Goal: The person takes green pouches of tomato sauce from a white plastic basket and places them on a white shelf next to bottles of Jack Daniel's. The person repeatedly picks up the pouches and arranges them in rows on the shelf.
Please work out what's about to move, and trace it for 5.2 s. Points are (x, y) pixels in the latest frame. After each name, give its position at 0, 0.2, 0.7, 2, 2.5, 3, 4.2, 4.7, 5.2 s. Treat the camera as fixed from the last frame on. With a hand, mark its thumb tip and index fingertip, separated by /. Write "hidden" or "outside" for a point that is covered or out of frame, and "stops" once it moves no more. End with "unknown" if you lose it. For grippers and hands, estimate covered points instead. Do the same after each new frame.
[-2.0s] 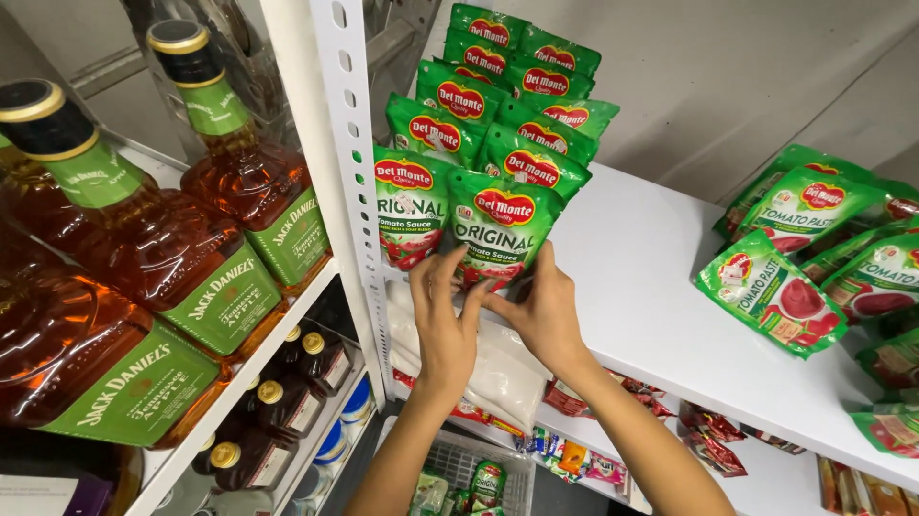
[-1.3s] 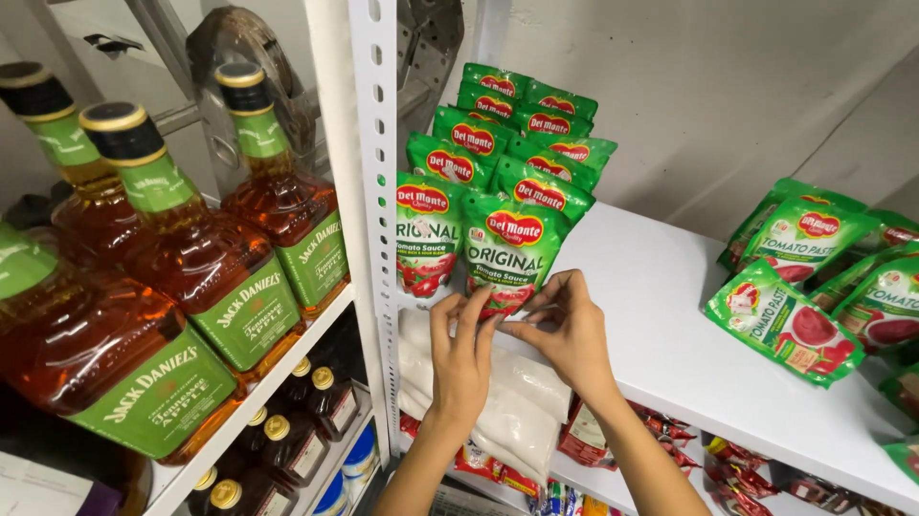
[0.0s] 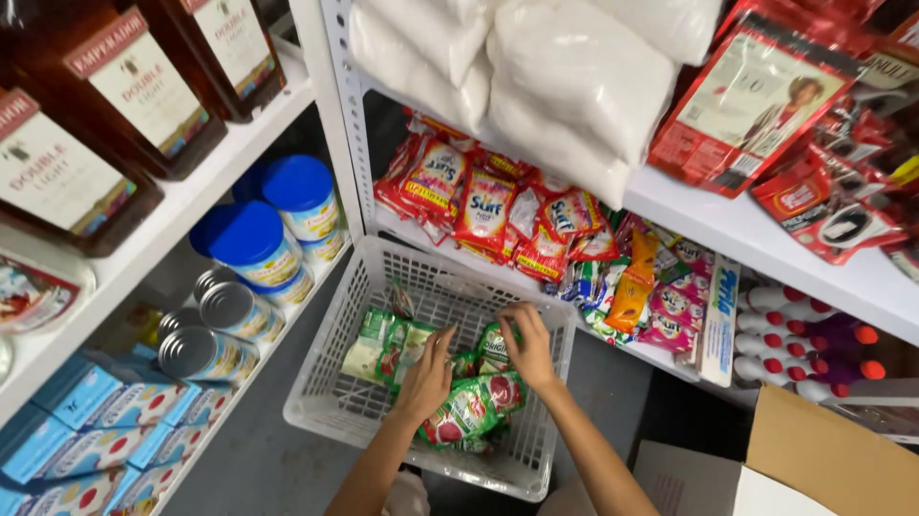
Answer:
green Del Monte tomato sauce pouch: hidden hidden hidden (483, 386) (477, 389) (484, 353) (478, 323) (451, 319) (459, 317)
green tomato paste pouch: (471, 407) (471, 407) (471, 407) (462, 330) stops
left hand: (449, 361)/(452, 329) (446, 377)/(458, 335) (438, 409)/(445, 365) (434, 368)/(422, 340) (438, 357)/(432, 321) (480, 377)/(470, 343) (469, 346)/(466, 344) (436, 333)/(437, 337) (436, 333)/(440, 334)
right hand: (501, 321)/(503, 313) (504, 336)/(504, 331) (503, 342)/(499, 323) (475, 343)/(474, 337) (488, 376)/(476, 365) (497, 354)/(485, 339) (495, 328)/(485, 319) (462, 360)/(456, 351) (466, 361)/(462, 348)

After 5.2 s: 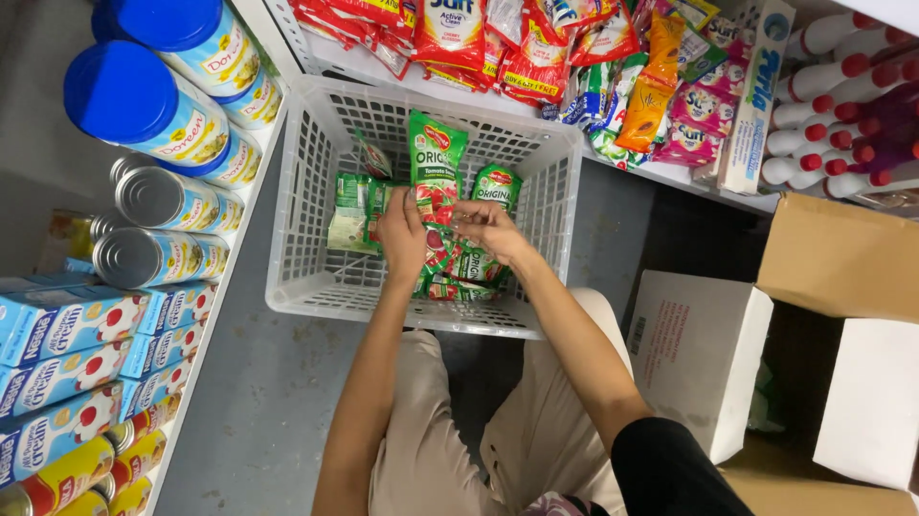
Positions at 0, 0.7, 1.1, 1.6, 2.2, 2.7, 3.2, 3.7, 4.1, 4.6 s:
green Del Monte tomato sauce pouch: (437, 169) (395, 180) (380, 180) (375, 178) (388, 176) (373, 181) (353, 180) (417, 195) (420, 203) (408, 192)
green Del Monte tomato sauce pouch: (494, 192) (494, 192) (486, 198) (478, 196) (436, 197) (428, 227) (414, 230) (469, 189) (469, 195) (489, 212)
left hand: (407, 194)/(414, 195) (414, 198)/(402, 183) (399, 200)/(393, 181) (402, 205)/(390, 183) (419, 202)/(394, 179) (408, 205)/(389, 184) (388, 199)/(373, 182) (445, 227)/(428, 193) (444, 229)/(430, 196) (420, 215)/(405, 190)
right hand: (455, 226)/(448, 210) (473, 211)/(459, 195) (480, 214)/(497, 212) (473, 210)/(491, 195) (457, 255)/(459, 187) (441, 287)/(446, 205) (434, 271)/(425, 254) (478, 197)/(467, 197) (474, 211)/(474, 189) (484, 235)/(483, 188)

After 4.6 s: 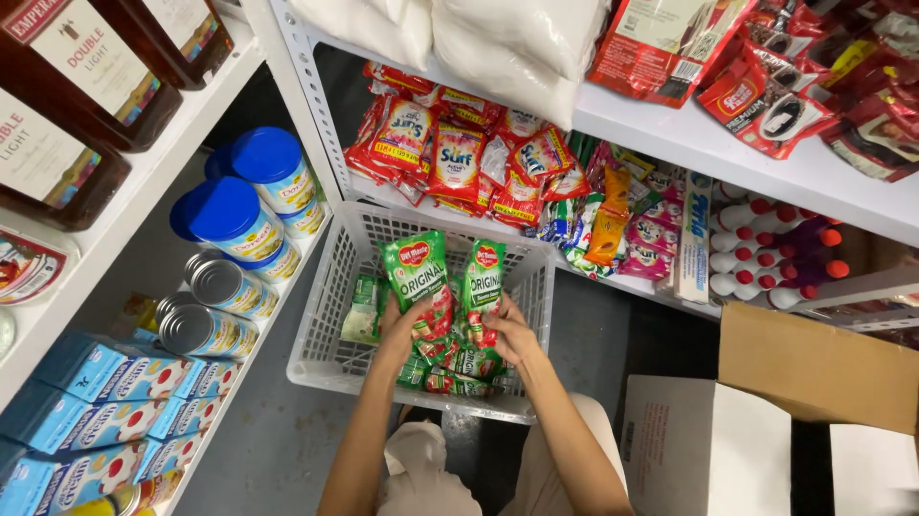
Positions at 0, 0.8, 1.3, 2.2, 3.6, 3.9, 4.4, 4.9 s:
green Del Monte tomato sauce pouch: (421, 284) (424, 219) outside hidden hidden hidden hidden hidden
green Del Monte tomato sauce pouch: (482, 291) (543, 225) outside hidden hidden hidden hidden hidden
left hand: (430, 302)/(418, 283) (415, 233)/(428, 213) (547, 16)/outside unknown
right hand: (480, 315)/(479, 281) (530, 252)/(531, 229) (696, 69)/(713, 1) unknown

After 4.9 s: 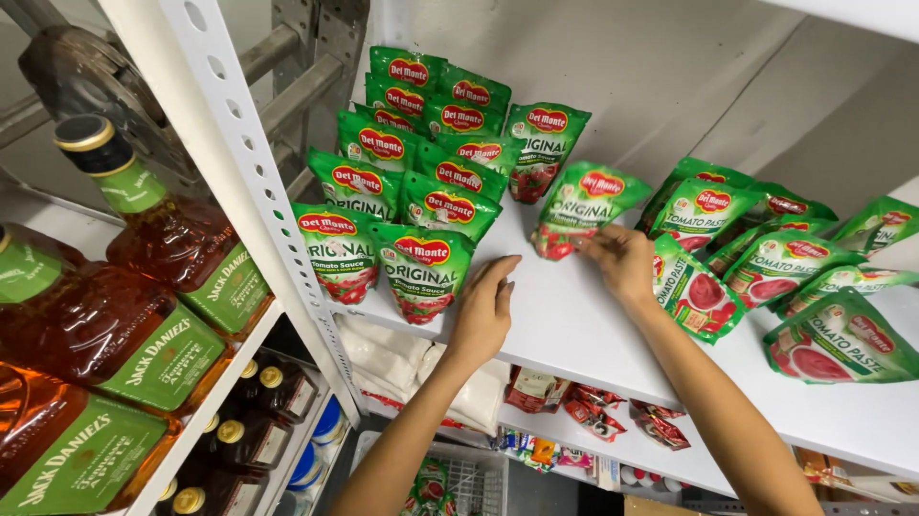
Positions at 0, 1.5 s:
green Del Monte tomato sauce pouch: (582, 209) (505, 256)
left hand: (506, 287)/(514, 254) (487, 420)/(493, 412)
right hand: (577, 243)/(581, 243) (516, 430)/(517, 415)

